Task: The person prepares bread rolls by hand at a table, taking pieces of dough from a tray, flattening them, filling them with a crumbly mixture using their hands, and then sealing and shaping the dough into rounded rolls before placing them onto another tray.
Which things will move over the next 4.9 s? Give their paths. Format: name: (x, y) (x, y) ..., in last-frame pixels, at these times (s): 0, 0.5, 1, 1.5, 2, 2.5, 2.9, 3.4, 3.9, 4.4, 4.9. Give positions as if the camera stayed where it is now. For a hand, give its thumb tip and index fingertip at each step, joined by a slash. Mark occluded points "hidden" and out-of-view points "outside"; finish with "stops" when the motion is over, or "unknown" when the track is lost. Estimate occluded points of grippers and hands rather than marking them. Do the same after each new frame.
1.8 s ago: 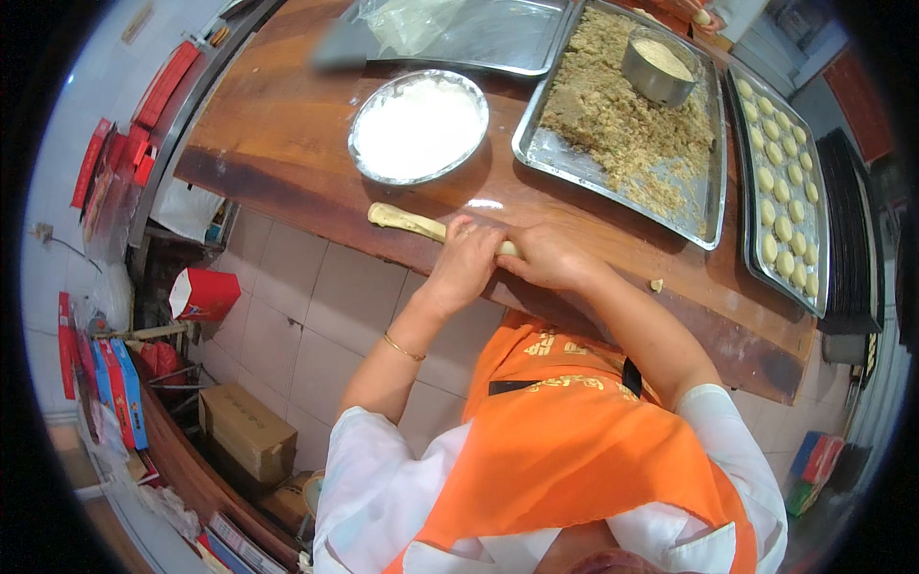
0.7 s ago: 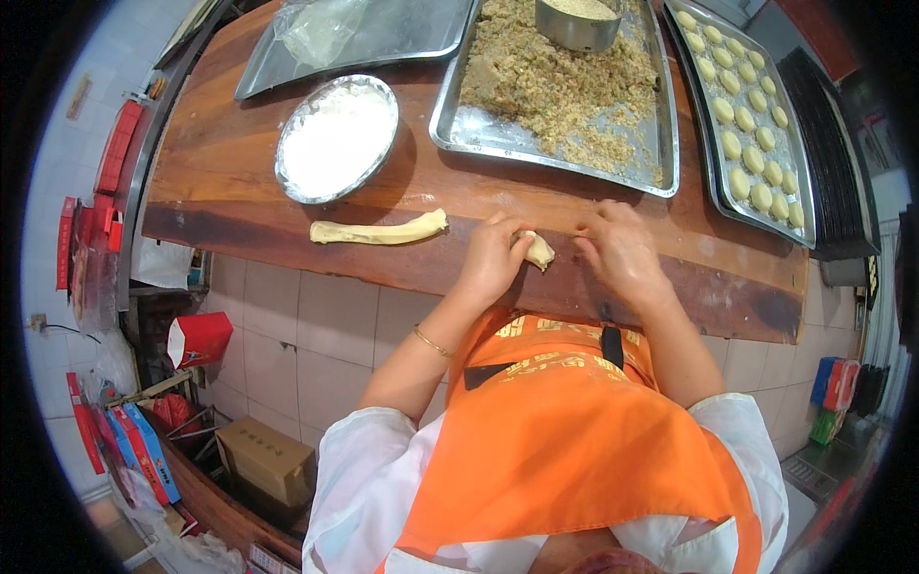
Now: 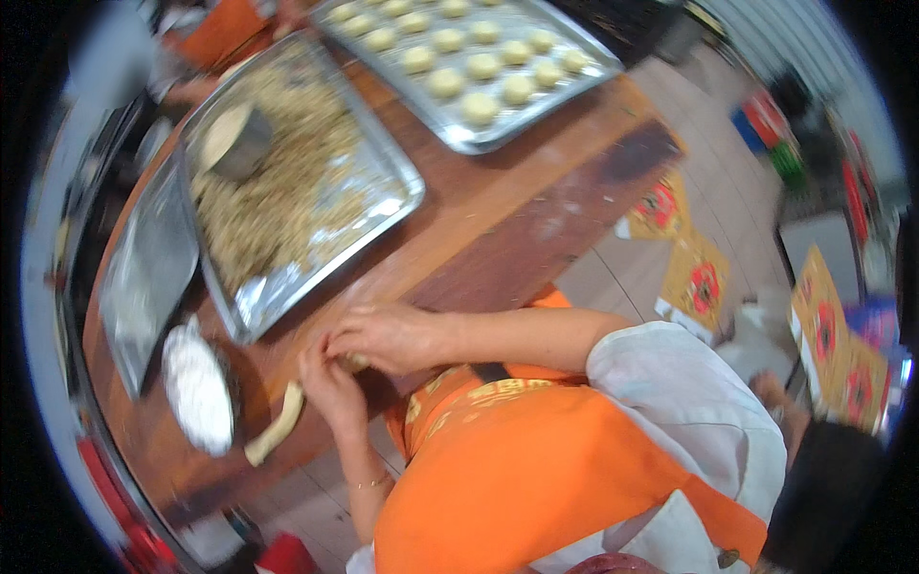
piece of dough for a roll: (352, 362) (361, 354) (369, 346) stops
left hand: (334, 348)/(333, 328) (383, 312)/(364, 271) (383, 285)/(368, 253) (408, 303)/(383, 258) (402, 314)/(362, 280) (334, 308)/(300, 286) (318, 286)/(261, 283) (306, 284)/(262, 284) stops
right hand: (366, 352)/(342, 349) (416, 320)/(400, 309) (457, 284)/(436, 278) (446, 281)/(426, 273) (350, 133)/(337, 116) (234, 253)/(228, 232) (258, 258)/(251, 247) (319, 247)/(304, 244) (316, 206)/(279, 185) (303, 259)/(290, 254) (328, 218)/(311, 197)

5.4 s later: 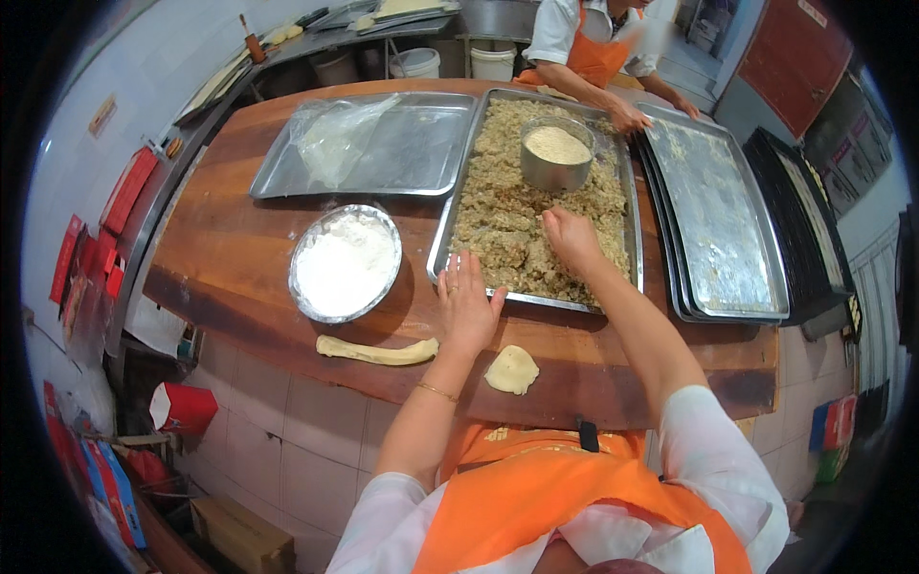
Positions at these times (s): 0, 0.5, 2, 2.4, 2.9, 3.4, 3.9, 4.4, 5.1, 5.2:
piece of dough for a roll: (511, 370) (511, 370) (511, 370) (511, 370) (511, 370) (511, 370) (520, 371) (527, 342) (544, 261) (542, 256)
handful of crumbly filling: hidden hidden (563, 255) (583, 227) (589, 227) (601, 221) (594, 228) (570, 239) (540, 254) (538, 252)
left hand: (501, 288)/(471, 255) (495, 286)/(469, 254) (495, 287)/(473, 257) (491, 288)/(470, 258) (495, 289)/(476, 260) (493, 287)/(476, 258) (505, 360)/(518, 339) (520, 318)/(526, 318) (522, 239)/(537, 236) (524, 236)/(535, 234)
right hand: (541, 218)/(544, 218) (504, 257)/(500, 234) (555, 260)/(562, 247) (590, 199)/(578, 222) (587, 203)/(580, 226) (616, 194)/(592, 199) (598, 205)/(586, 217) (591, 219)/(582, 237) (582, 237)/(578, 210) (582, 244)/(579, 215)

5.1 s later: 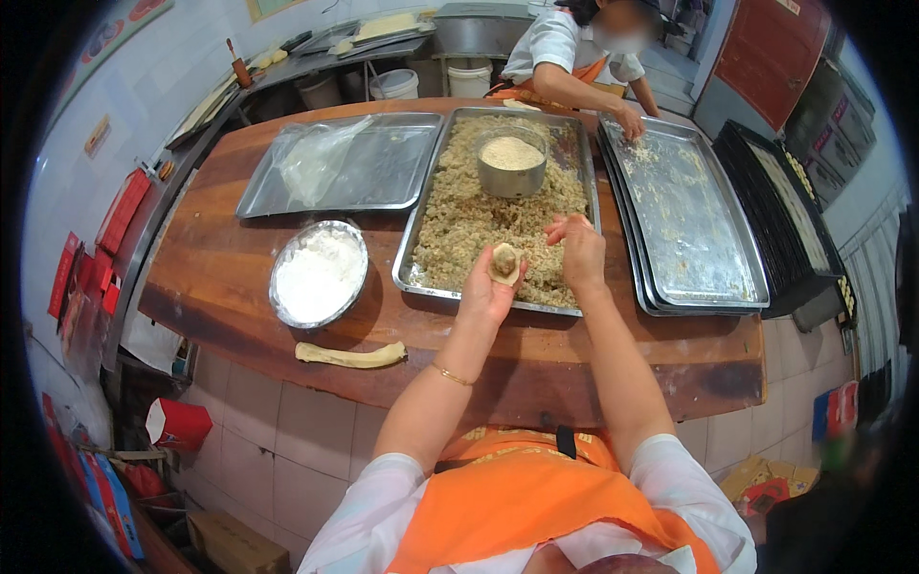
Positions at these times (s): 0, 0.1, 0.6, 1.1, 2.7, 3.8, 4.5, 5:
piece of dough for a roll: (504, 265) (502, 261) (488, 247) (491, 251) (493, 264) (490, 250) (514, 265) (521, 257)
handful of crumbly filling: (504, 260) (502, 258) hidden hidden (495, 263) (491, 246) hidden hidden
left hand: (485, 246)/(501, 243) (487, 244)/(498, 241) (492, 242)/(496, 238) (487, 251)/(495, 244) (471, 236)/(489, 240) (472, 237)/(490, 230) (493, 241)/(505, 240) (496, 235)/(519, 232)
right hand: (541, 241)/(537, 216) (542, 248)/(537, 220) (504, 265)/(499, 244) (500, 273)/(498, 257) (499, 259)/(498, 217) (511, 239)/(520, 205) (512, 261)/(506, 225) (521, 252)/(514, 222)

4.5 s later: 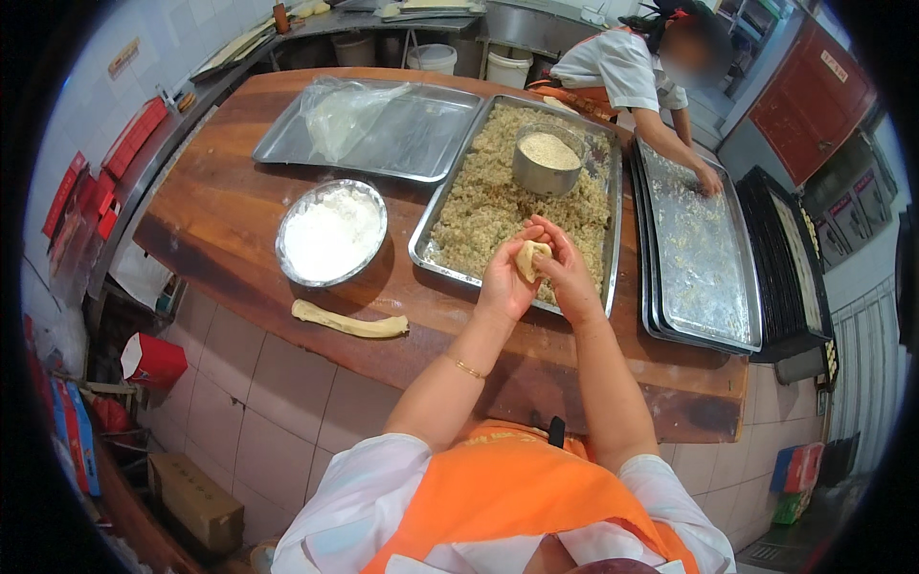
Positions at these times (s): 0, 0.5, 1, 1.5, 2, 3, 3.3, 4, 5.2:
piece of dough for a roll: (533, 260) (543, 253) (541, 250) (528, 263) (542, 274) (559, 297) (557, 311) (574, 324) (565, 330)
left hand: (517, 232)/(529, 233) (523, 227)/(546, 229) (521, 219)/(535, 225) (518, 239)/(527, 242) (532, 244)/(549, 254) (537, 275)/(572, 263) (547, 278)/(571, 279) (561, 311)/(578, 309) (561, 325)/(575, 316)
right hand: (534, 256)/(533, 219) (546, 249)/(543, 217) (551, 248)/(556, 215) (524, 274)/(519, 236) (541, 272)/(535, 237) (537, 308)/(556, 233) (559, 296)/(560, 245) (589, 298)/(545, 284) (602, 298)/(534, 298)

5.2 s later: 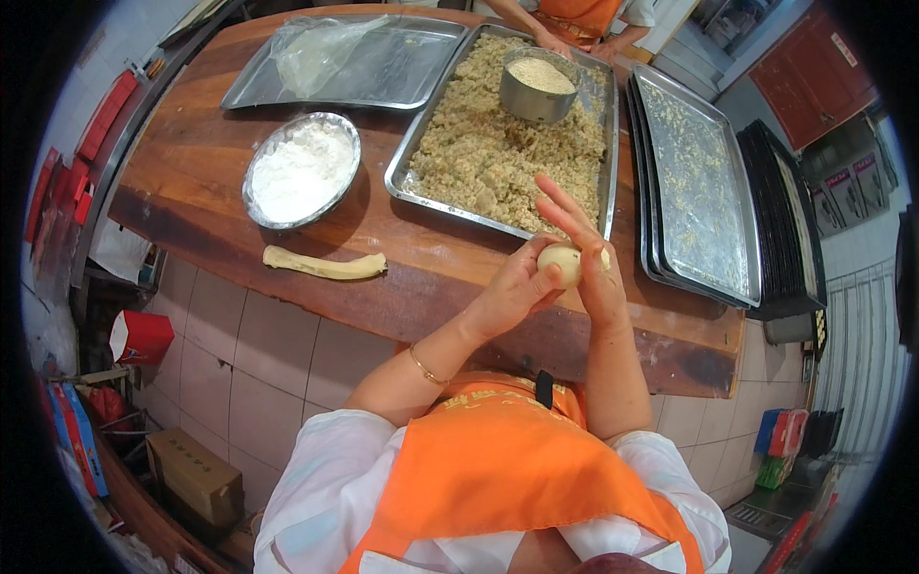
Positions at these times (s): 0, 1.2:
piece of dough for a roll: (561, 265) (537, 249)
left hand: (557, 260)/(572, 251) (520, 232)/(544, 223)
right hand: (607, 229)/(526, 228) (565, 251)/(567, 242)

